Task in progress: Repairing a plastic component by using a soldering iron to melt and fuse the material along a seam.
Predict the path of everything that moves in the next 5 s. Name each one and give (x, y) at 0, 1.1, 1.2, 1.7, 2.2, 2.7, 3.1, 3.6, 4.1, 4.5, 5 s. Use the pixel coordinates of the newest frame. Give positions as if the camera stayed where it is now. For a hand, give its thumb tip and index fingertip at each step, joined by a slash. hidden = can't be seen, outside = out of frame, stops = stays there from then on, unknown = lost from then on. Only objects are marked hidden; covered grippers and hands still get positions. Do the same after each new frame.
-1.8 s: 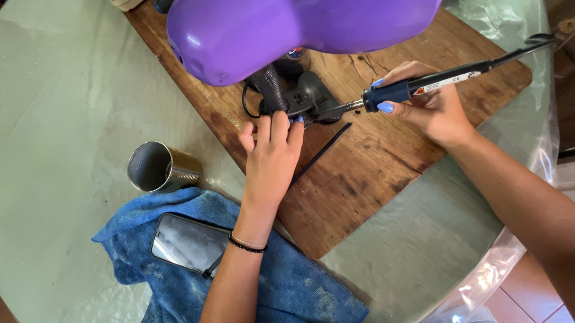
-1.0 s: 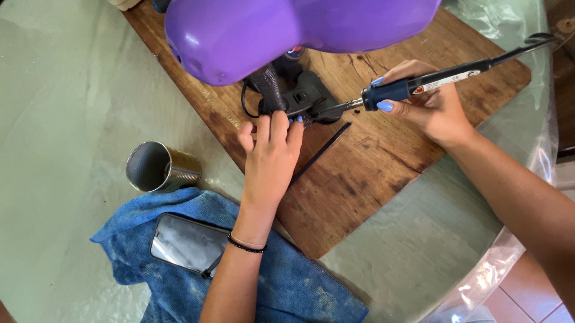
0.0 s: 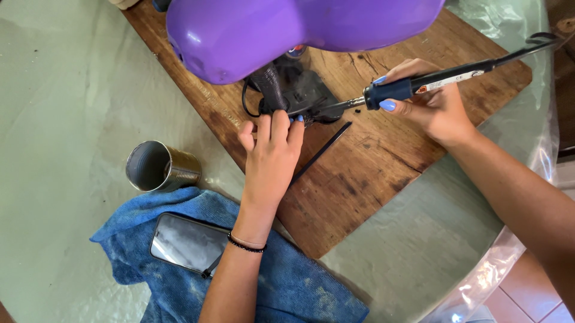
soldering iron with dark blue handle: (402, 89) (400, 90) (400, 90) (401, 89) (400, 90) (404, 89) (439, 56) (437, 59) (437, 59) (442, 54) (442, 54)
purple desk lamp with black clamp base: (292, 30) (292, 30) (292, 30) (292, 31) (293, 31) (292, 31) (292, 29) (290, 27) (290, 25) (290, 24) (288, 19)
left hand: (289, 122)/(295, 133) (288, 123)/(295, 133) (287, 122)/(294, 134) (289, 123)/(296, 132) (287, 123)/(295, 132) (292, 121)/(295, 135) (287, 124)/(295, 132) (287, 124)/(296, 132) (289, 125)/(298, 129) (289, 125)/(297, 130) (313, 128)/(296, 132)
right hand: (385, 105)/(386, 82) (383, 107)/(384, 83) (382, 106)/(384, 82) (383, 105)/(387, 81) (382, 106)/(384, 82) (386, 104)/(388, 81) (427, 58)/(427, 49) (420, 62)/(420, 54) (421, 64)/(421, 54) (429, 56)/(427, 48) (428, 56)/(426, 47)

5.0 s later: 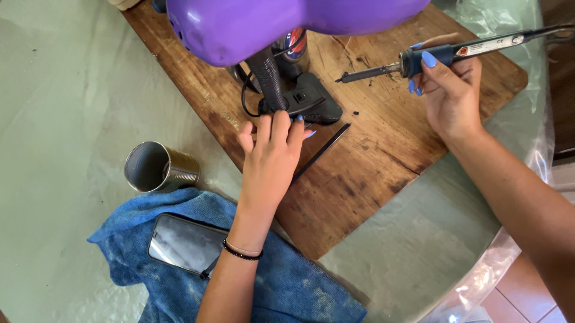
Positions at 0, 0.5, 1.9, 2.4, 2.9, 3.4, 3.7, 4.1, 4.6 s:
soldering iron with dark blue handle: (438, 56) (446, 46) (433, 47) (445, 37) stops
purple desk lamp with black clamp base: (287, 21) (292, 16) (311, 2) (311, 2) (302, 7) stops
left hand: (311, 129)/(294, 132) (313, 137)/(295, 127) (321, 176)/(311, 159) (289, 172)/(282, 168) (287, 152)/(279, 143) (282, 142)/(280, 142) (282, 138)/(280, 138) (283, 134)/(281, 135) (288, 129)/(283, 133)
right hand: (425, 58)/(423, 49) (451, 42)/(447, 39) (457, 32)/(433, 48) (472, 25)/(439, 35) stops

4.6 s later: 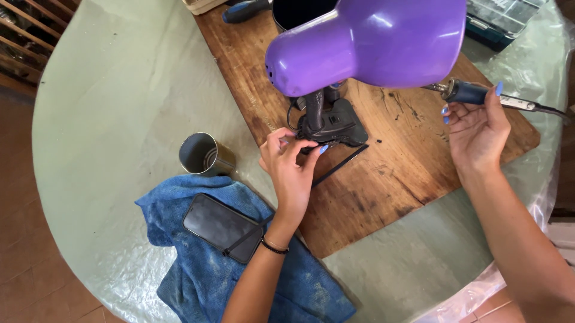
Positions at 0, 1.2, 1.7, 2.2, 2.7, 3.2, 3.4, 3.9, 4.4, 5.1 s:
soldering iron with dark blue handle: (471, 93) (457, 97) stops
left hand: (322, 147)/(317, 149) (320, 149)/(298, 137) (321, 148)/(304, 138) (322, 147)/(300, 133) (324, 147)/(311, 134) (320, 141)/(326, 141) (322, 142)/(325, 141) (325, 145)/(325, 142) (329, 145)/(327, 138) (340, 165)/(324, 150)
right hand: (495, 89)/(466, 90) (479, 89)/(455, 101) (479, 90)/(458, 101) (477, 91)/(455, 103) stops

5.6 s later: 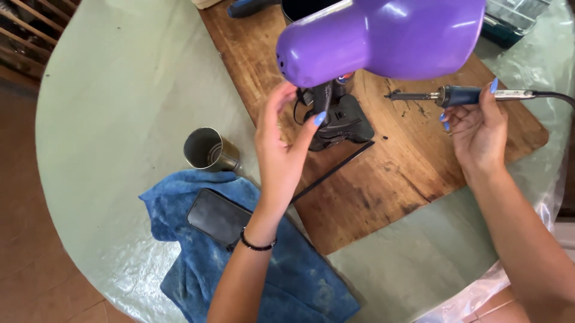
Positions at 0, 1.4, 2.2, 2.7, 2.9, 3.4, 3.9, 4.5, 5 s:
soldering iron with dark blue handle: (464, 95) (464, 95) (463, 94) (462, 91) (453, 115) (448, 116) (473, 106) stops
purple desk lamp with black clamp base: (370, 43) (361, 61) (358, 71) (360, 71) (362, 71) (369, 71) (376, 75) (371, 77) (370, 80)
left hand: (314, 115)/(290, 82) (326, 119)/(309, 124) (321, 120)/(308, 112) (322, 121)/(308, 117) (325, 120)/(310, 112) (324, 121)/(312, 113) (327, 122)/(317, 122) (329, 121)/(317, 116) (328, 123)/(317, 106)
right hand: (489, 87)/(459, 98) (482, 88)/(459, 100) (480, 89)/(454, 101) (472, 89)/(452, 91) (470, 111)/(443, 116) (485, 121)/(460, 129) (335, 182)/(330, 175) (326, 158)/(327, 161) (335, 149)/(333, 144)

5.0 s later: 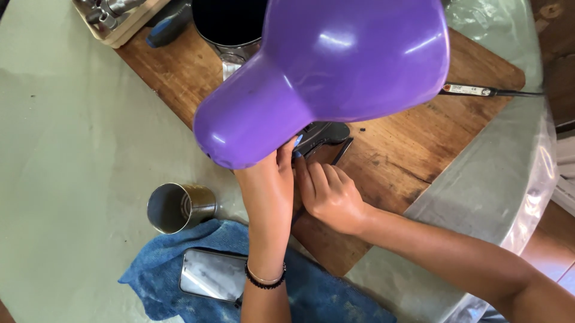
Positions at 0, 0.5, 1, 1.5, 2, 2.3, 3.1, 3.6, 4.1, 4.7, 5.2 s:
purple desk lamp with black clamp base: (323, 81) (325, 84) (324, 83) (326, 85) (318, 87) (313, 89) (312, 95) (317, 94) (314, 87) (322, 85) (322, 93)
left hand: (294, 138)/(275, 123) (289, 138)/(276, 123) (290, 137)/(279, 121) (286, 139)/(275, 125) (287, 145)/(277, 137) (287, 142)/(276, 136) (283, 147)/(273, 142) (284, 147)/(275, 140) (289, 142)/(277, 129) (287, 144)/(279, 133) (278, 156)/(277, 148)
right hand: (311, 169)/(307, 162) (314, 168)/(311, 168) (313, 167)/(312, 172) (314, 163)/(312, 169) (314, 161)/(314, 172) (316, 154)/(316, 166) (315, 159)/(314, 166) (327, 172)/(311, 155) (320, 162)/(310, 153) (322, 167)/(310, 154) (325, 166)/(312, 155)

